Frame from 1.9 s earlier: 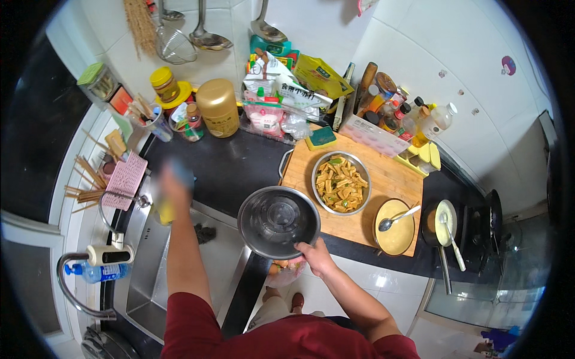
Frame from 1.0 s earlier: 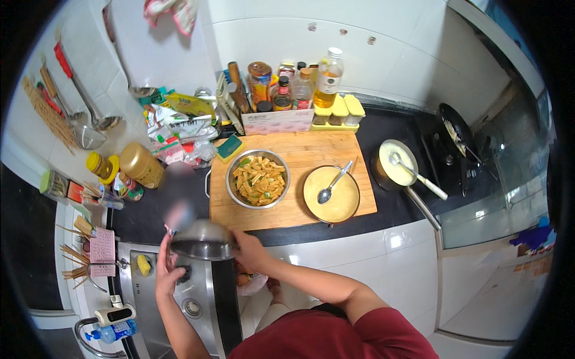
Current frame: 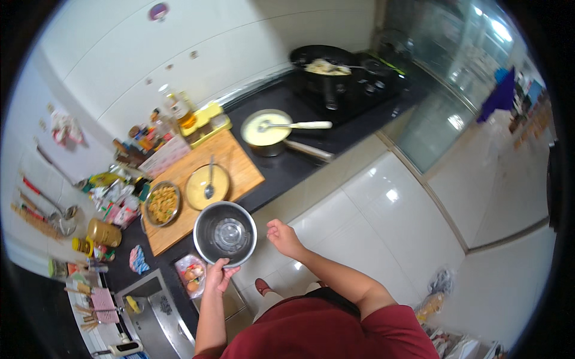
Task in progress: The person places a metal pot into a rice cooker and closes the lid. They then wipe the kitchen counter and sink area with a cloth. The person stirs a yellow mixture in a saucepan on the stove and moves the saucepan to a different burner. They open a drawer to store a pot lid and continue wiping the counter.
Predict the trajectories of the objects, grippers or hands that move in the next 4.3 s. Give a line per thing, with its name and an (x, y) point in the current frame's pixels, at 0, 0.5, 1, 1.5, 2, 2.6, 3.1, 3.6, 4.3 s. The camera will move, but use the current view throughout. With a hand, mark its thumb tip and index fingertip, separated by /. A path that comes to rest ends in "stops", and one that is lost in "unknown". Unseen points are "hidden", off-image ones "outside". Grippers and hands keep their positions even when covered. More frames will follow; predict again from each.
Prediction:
empty stainless steel bowl: (225, 234) (318, 218) (334, 205) (341, 195) (375, 180) (386, 170) (392, 167) (396, 170) (374, 179)
beige cabinet door: (322, 182) (322, 182) (322, 182) (322, 182) (322, 182) (322, 182) (326, 176) (329, 192) (315, 226)
left hand: (226, 259)/(227, 254) (312, 240)/(312, 240) (328, 224)/(328, 223) (338, 212)/(337, 211) (372, 192)/(369, 195) (328, 167)/(331, 165) (324, 166)/(330, 158) (335, 179)/(343, 182) (312, 225)/(312, 231)
right hand: (268, 235)/(269, 225) (356, 217)/(355, 211) (366, 192)/(364, 186) (358, 179)/(358, 179) (390, 177)/(390, 176) (403, 175)/(404, 175) (408, 175)/(409, 175) (412, 178)/(413, 178) (391, 183)/(392, 183)

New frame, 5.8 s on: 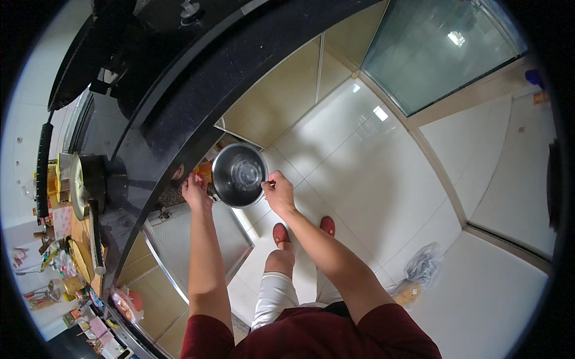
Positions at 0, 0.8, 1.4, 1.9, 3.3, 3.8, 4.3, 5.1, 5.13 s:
empty stainless steel bowl: (240, 175) (226, 165) (220, 157) (210, 156) hidden hidden hidden hidden hidden
beige cabinet door: (193, 247) (193, 247) (193, 247) (193, 247) (193, 247) (195, 251) (201, 241) (199, 189) (199, 189)
left hand: (191, 172)/(194, 176) (169, 141)/(173, 136) (166, 139)/(170, 134) (161, 150)/(166, 144) (197, 165)/(201, 166) (177, 265)/(167, 268) (202, 246)/(203, 244) (199, 200)/(190, 185) (197, 202)/(190, 188)
right hand: (263, 184)/(268, 181) (245, 174)/(250, 173) (238, 165)/(243, 163) (227, 157)/(231, 156) (228, 165)/(229, 160) (191, 212)/(188, 206) (171, 230)/(165, 223) (184, 240)/(178, 232) (183, 243)/(177, 235)

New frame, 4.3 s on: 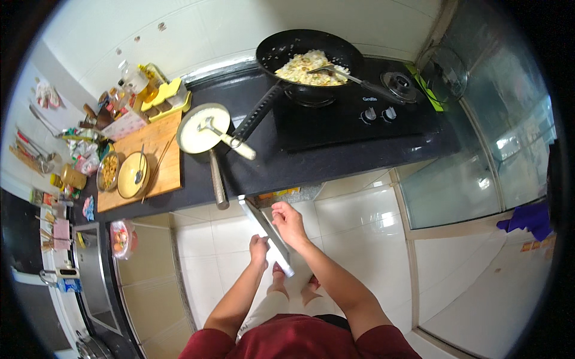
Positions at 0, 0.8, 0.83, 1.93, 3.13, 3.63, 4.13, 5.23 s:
blue and pink dishcloth: (89, 208) (89, 208) (89, 208) (89, 208) (97, 203) (102, 208) (113, 218) (219, 232)
beige cabinet door: (267, 233) (284, 200) stops
left hand: (264, 237)/(265, 236) (283, 207)/(275, 193) (281, 207)/(273, 195) (142, 279)/(143, 275) (99, 210)/(92, 205) (103, 213)/(101, 207) (116, 220)/(114, 213) (206, 212)/(210, 208)
right hand: (277, 214)/(274, 207) (284, 225)/(283, 218) (282, 226)/(281, 219) (138, 277)/(137, 273) (121, 222)/(122, 218) (120, 221)/(122, 217) (135, 218)/(136, 214) (230, 225)/(233, 214)

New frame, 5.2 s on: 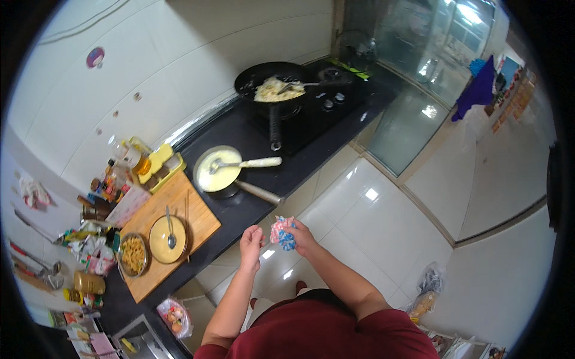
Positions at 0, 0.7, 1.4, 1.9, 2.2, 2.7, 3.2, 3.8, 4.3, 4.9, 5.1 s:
blue and pink dishcloth: (283, 232) (288, 192) (317, 119) (266, 141) (263, 131) (258, 138) (269, 147) (257, 166) (261, 149) (242, 143) (239, 142)
saucepan of yellow porridge with ladle: (217, 170) (217, 170) (214, 171) (215, 170) (210, 168) (206, 164) stops
left hand: (258, 229)/(259, 227) (258, 196)/(260, 201) (239, 211)/(241, 215) (241, 212)/(239, 212) (234, 214)/(232, 212) (221, 212)/(220, 211) (212, 210)/(207, 208) (238, 228)/(235, 225) (243, 232)/(241, 230) (244, 238)/(241, 235) (234, 233)/(231, 229)
right hand: (283, 228)/(279, 220) (291, 193)/(291, 187) (316, 139)/(319, 127) (272, 166)/(272, 158) (270, 157)/(267, 150) (266, 159)/(263, 150) (281, 174)/(277, 164) (267, 189)/(263, 181) (272, 175)/(272, 164) (250, 152)/(250, 148) (246, 146)/(244, 143)

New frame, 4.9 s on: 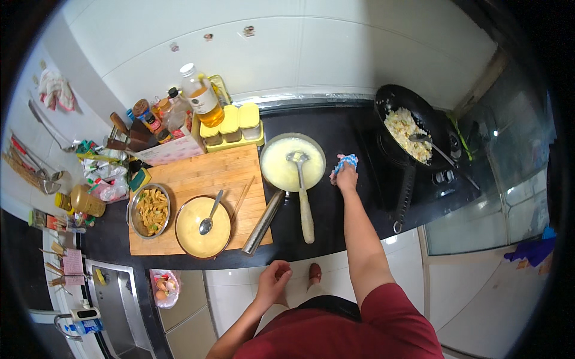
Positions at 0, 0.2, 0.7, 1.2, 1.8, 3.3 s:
blue and pink dishcloth: (344, 166) (341, 160) (309, 129) (273, 133) (322, 123) (322, 223)
left hand: (290, 272)/(288, 266) (287, 272)/(285, 264) (277, 236)/(270, 226) (274, 226)/(268, 216) (279, 229)/(274, 217) (269, 261)/(279, 263)
right hand: (338, 169)/(339, 163) (337, 158)/(336, 153) (308, 132)/(301, 128) (280, 140)/(274, 136) (327, 139)/(321, 127) (333, 240)/(326, 230)

